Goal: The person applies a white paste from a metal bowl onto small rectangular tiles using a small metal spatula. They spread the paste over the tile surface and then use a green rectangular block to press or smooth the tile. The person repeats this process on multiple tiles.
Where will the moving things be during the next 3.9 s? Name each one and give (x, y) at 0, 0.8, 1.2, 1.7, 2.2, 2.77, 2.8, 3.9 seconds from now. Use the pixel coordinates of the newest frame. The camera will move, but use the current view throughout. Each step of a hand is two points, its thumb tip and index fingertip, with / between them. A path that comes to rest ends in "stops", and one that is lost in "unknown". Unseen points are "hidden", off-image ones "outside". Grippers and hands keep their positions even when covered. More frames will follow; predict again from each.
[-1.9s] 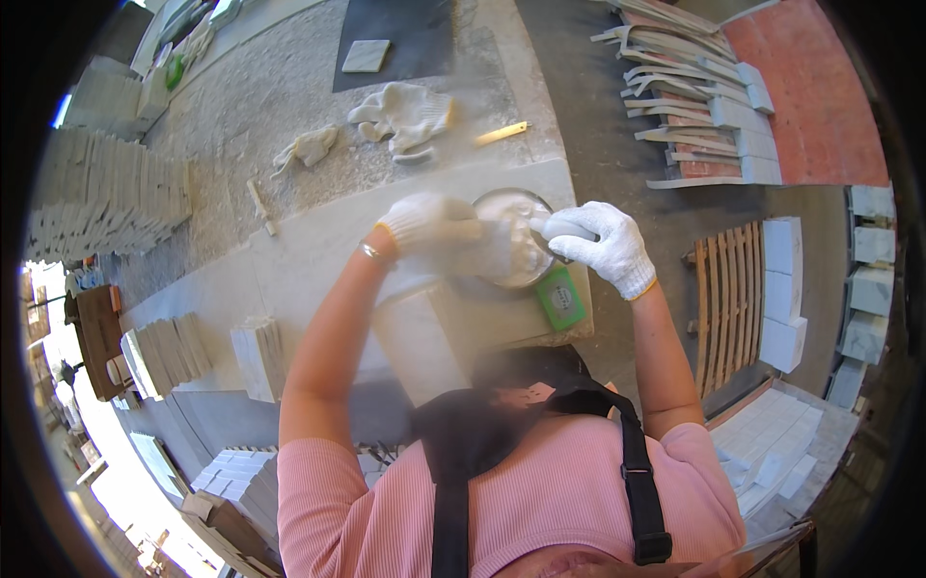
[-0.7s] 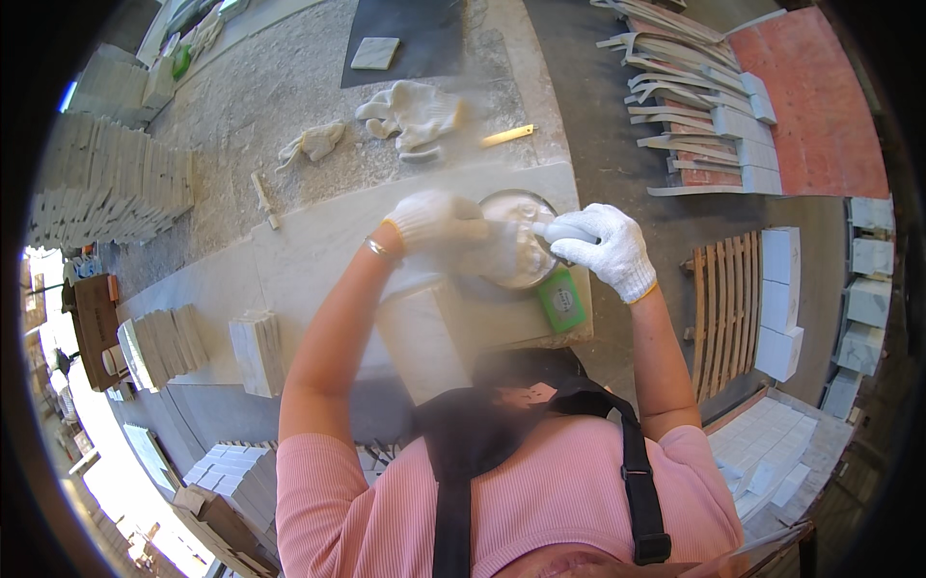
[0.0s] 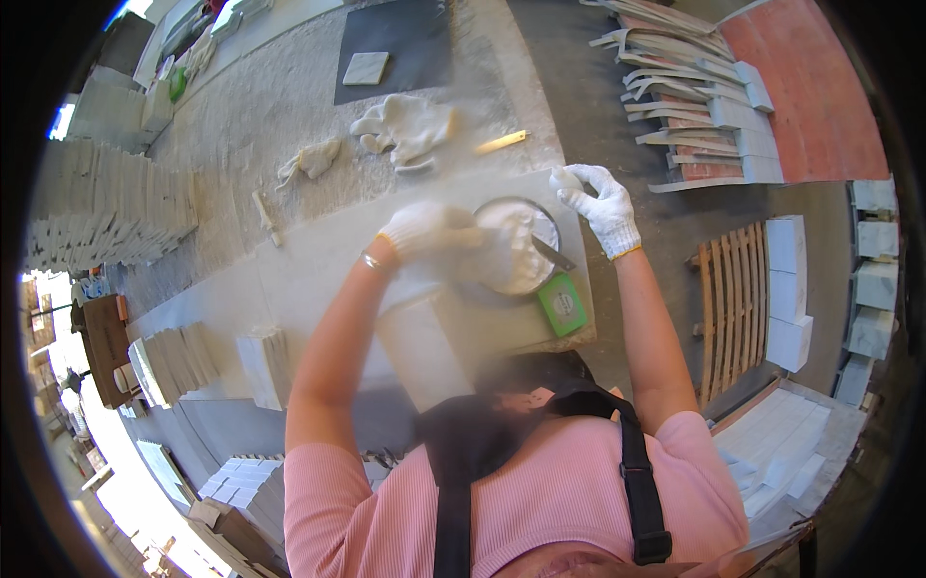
small white squeeze bottle: (566, 182) (546, 187) stops
small flat metal spatula: (553, 254) (552, 253) (551, 245) (551, 231) (557, 227) (552, 255) (552, 256) (492, 360)
white rectangular marble tile: (463, 253) (466, 250) (472, 234) (469, 242) (473, 241) (449, 259) (447, 275) (455, 367)
left hand: (480, 241)/(464, 238) (473, 242)/(455, 233) (471, 231)/(467, 218) (468, 237)/(463, 226) (467, 236)/(465, 226) (462, 248)/(464, 220) (459, 266)/(461, 238) (457, 336)/(454, 306)
right hand: (559, 190)/(566, 171) (546, 270)/(554, 239) (560, 254)/(560, 243) (567, 245)/(564, 228) (573, 247)/(575, 230) (571, 263)/(570, 249) (574, 262)/(573, 249) (529, 343)/(516, 328)

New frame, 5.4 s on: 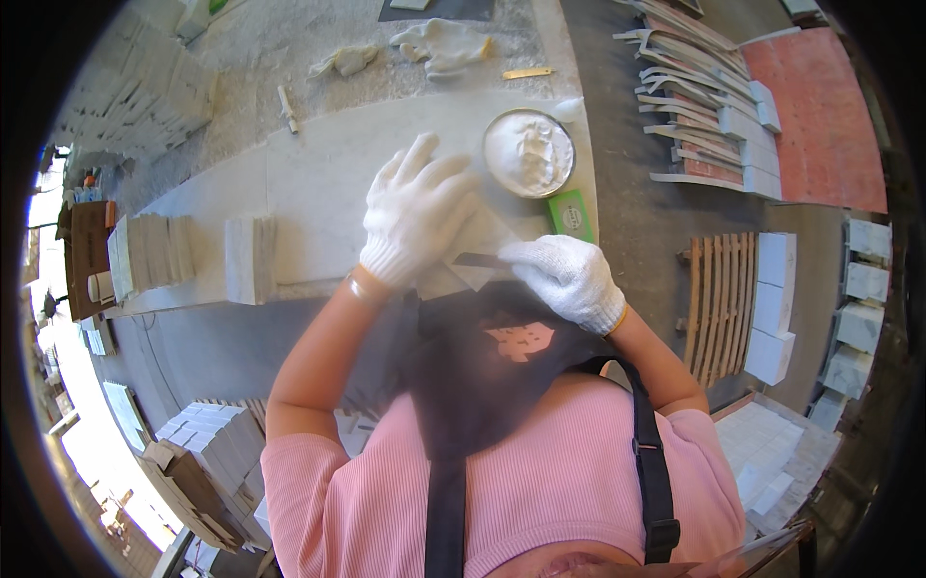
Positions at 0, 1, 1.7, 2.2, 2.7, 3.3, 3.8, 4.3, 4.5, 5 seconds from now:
small flat metal spatula: (485, 262) (523, 216) (493, 232) (507, 215) (512, 207) (499, 216) (521, 232) (527, 211) (553, 194) (561, 177)
white rectangular marble tile: (466, 243) (467, 217) (460, 215) (472, 212) (473, 211) (463, 213) (451, 245) (456, 242) (452, 240) (473, 143)
left hand: (467, 204)/(474, 179) (451, 227)/(456, 203) (450, 217)/(459, 197) (456, 208)/(465, 193) (451, 215)/(460, 196) (448, 214)/(459, 193) (451, 290)/(456, 264) (461, 287)/(439, 203) (458, 285)/(439, 195) (476, 177)/(463, 117)
right hand: (522, 267)/(507, 251) (559, 227)/(551, 208) (539, 236)/(523, 217) (539, 242)/(532, 210) (536, 244)/(536, 212) (522, 247)/(521, 213) (543, 251)/(534, 232) (551, 234)/(546, 207) (571, 218)/(570, 195) (573, 187)/(569, 176)

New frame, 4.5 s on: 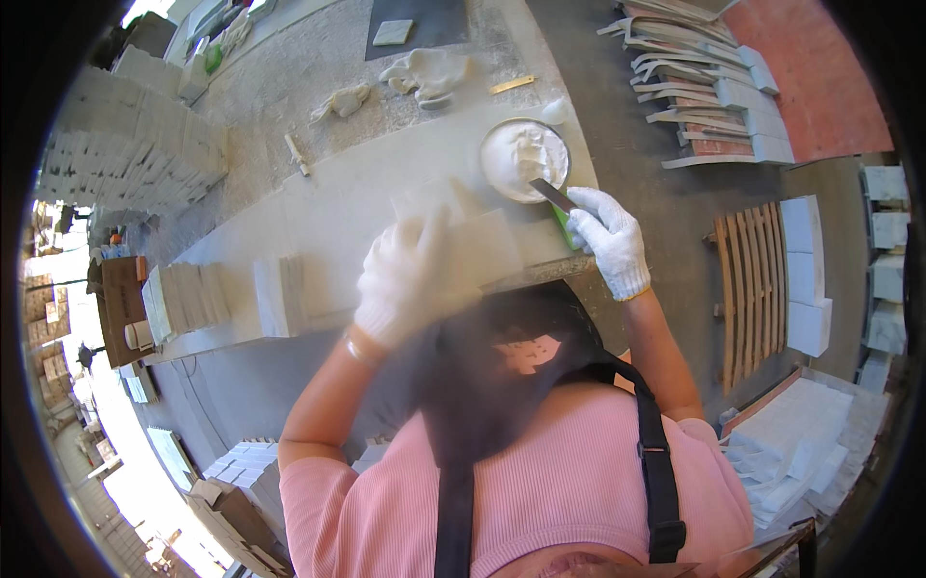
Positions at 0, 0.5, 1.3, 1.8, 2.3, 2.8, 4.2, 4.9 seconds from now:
small flat metal spatula: (553, 195) (560, 178) (540, 152) (560, 173) (520, 220) (499, 234) (507, 227) (478, 257)
white rectangular marble tile: (460, 253) (464, 160) (480, 148) (467, 109) (447, 234) (453, 238) stops
left hand: (473, 294)/(442, 213) (472, 190)/(450, 137) (478, 172)/(475, 119) (466, 138)/(469, 87) (465, 273)/(452, 200) stops
right hand: (574, 215)/(569, 193) (574, 185)/(569, 176) (557, 166)/(552, 150) (575, 195)/(579, 169) (553, 230)/(536, 207) (527, 241)/(508, 221) (533, 246)/(519, 215) (496, 267)/(477, 238)

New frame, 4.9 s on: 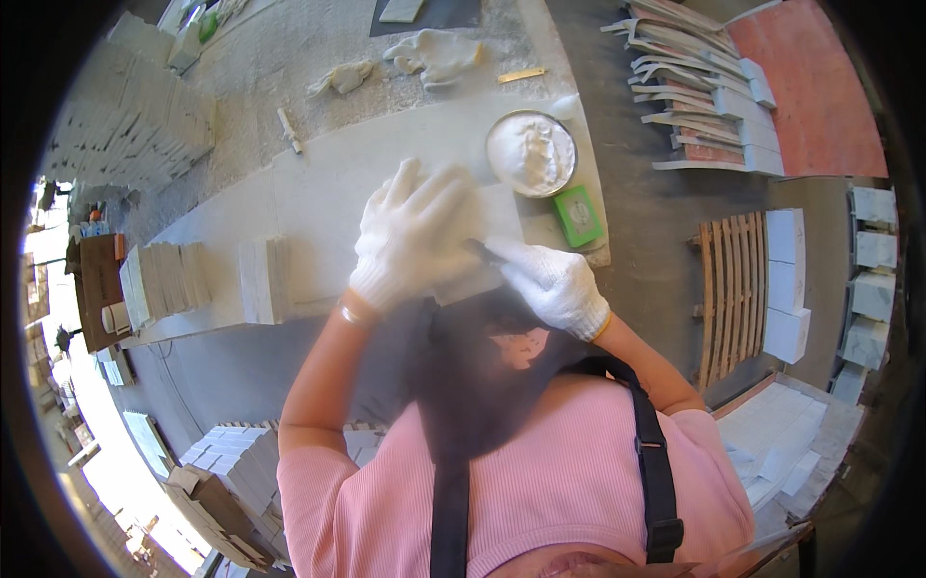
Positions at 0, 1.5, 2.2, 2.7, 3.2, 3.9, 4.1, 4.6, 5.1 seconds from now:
small flat metal spatula: (486, 251) (501, 229) (495, 214) (497, 219) (510, 248) (503, 224) (511, 272) (505, 257) (554, 233)
white rectangular marble tile: (460, 224) (456, 244) (460, 242) (461, 243) (460, 241) (460, 242) (461, 240) (464, 239) (485, 240)
left hand: (471, 263)/(463, 182) (470, 290)/(447, 207) (473, 287)/(450, 204) (469, 284)/(460, 210) (469, 281)/(457, 207) (469, 281)/(460, 205) (471, 282)/(461, 206) (477, 278)/(472, 213) (525, 284)/(501, 184)
right hand: (504, 262)/(487, 232) (516, 235)/(494, 218) (505, 225)/(491, 201) (512, 237)/(490, 216) (518, 259)/(498, 237) (516, 238)/(500, 216) (529, 275)/(517, 254) (533, 267)/(525, 249) (574, 276)/(574, 226)

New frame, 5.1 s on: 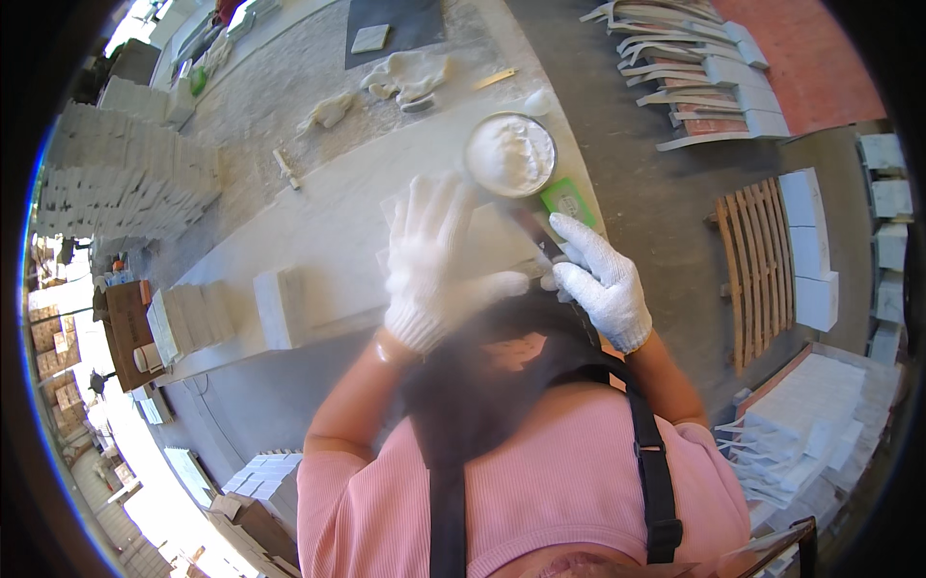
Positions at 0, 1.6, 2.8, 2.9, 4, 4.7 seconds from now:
small flat metal spatula: (534, 230) (579, 200) (631, 208) (631, 209) (726, 307) (723, 314)
white rectangular marble tile: (463, 246) (435, 225) (413, 238) (414, 239) (411, 218) (408, 203)
left hand: (511, 283)/(468, 190) (439, 244)/(440, 213) (419, 215)/(430, 194) (419, 216)/(430, 194) (415, 196)/(420, 178) (423, 183)/(420, 165)
right hand: (560, 269)/(553, 220) (590, 219)/(581, 212) (639, 225)/(633, 217) (639, 228)/(633, 220) (721, 326)/(718, 316) (719, 329)/(719, 318)

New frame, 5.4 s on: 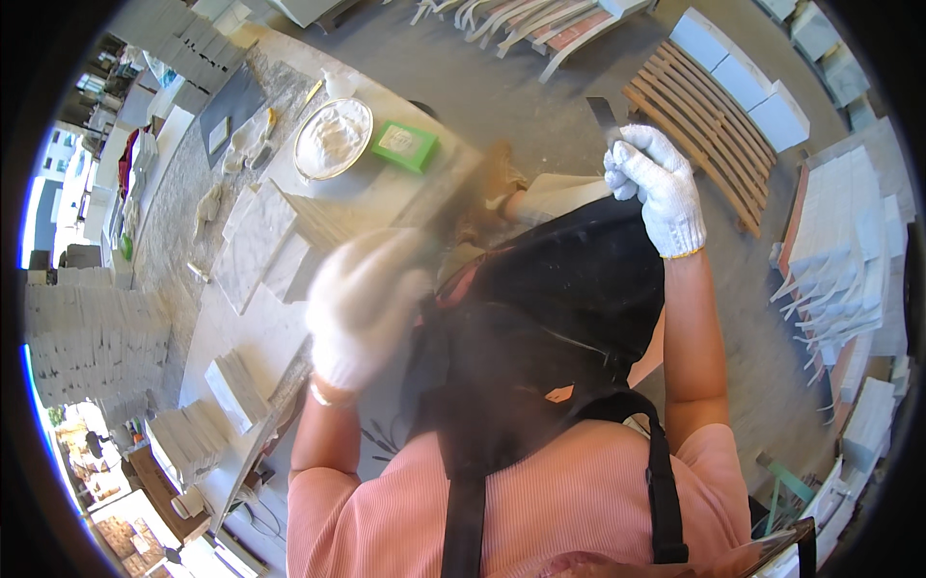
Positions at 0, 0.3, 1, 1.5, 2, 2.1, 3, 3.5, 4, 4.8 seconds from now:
small flat metal spatula: (603, 117) (533, 148) hidden hidden hidden hidden hidden (516, 203) (532, 163) (578, 153)
left hand: (404, 275)/(404, 240) (469, 269)/(469, 251) (441, 276)/(437, 265) (431, 294)/(428, 280) (431, 293)/(429, 279) (431, 293)/(430, 280) (437, 296)/(430, 280) (436, 294)/(432, 279) (454, 271)/(452, 262) (514, 220)/(520, 217)
right hand: (616, 145)/(608, 138) (547, 158)/(549, 156) (548, 189)/(549, 190) (547, 194)/(551, 193) (545, 194)/(548, 193) (550, 189)/(552, 189) (551, 197)/(556, 198) (536, 201)/(533, 203) (543, 169)/(543, 161) (593, 169)/(587, 163)

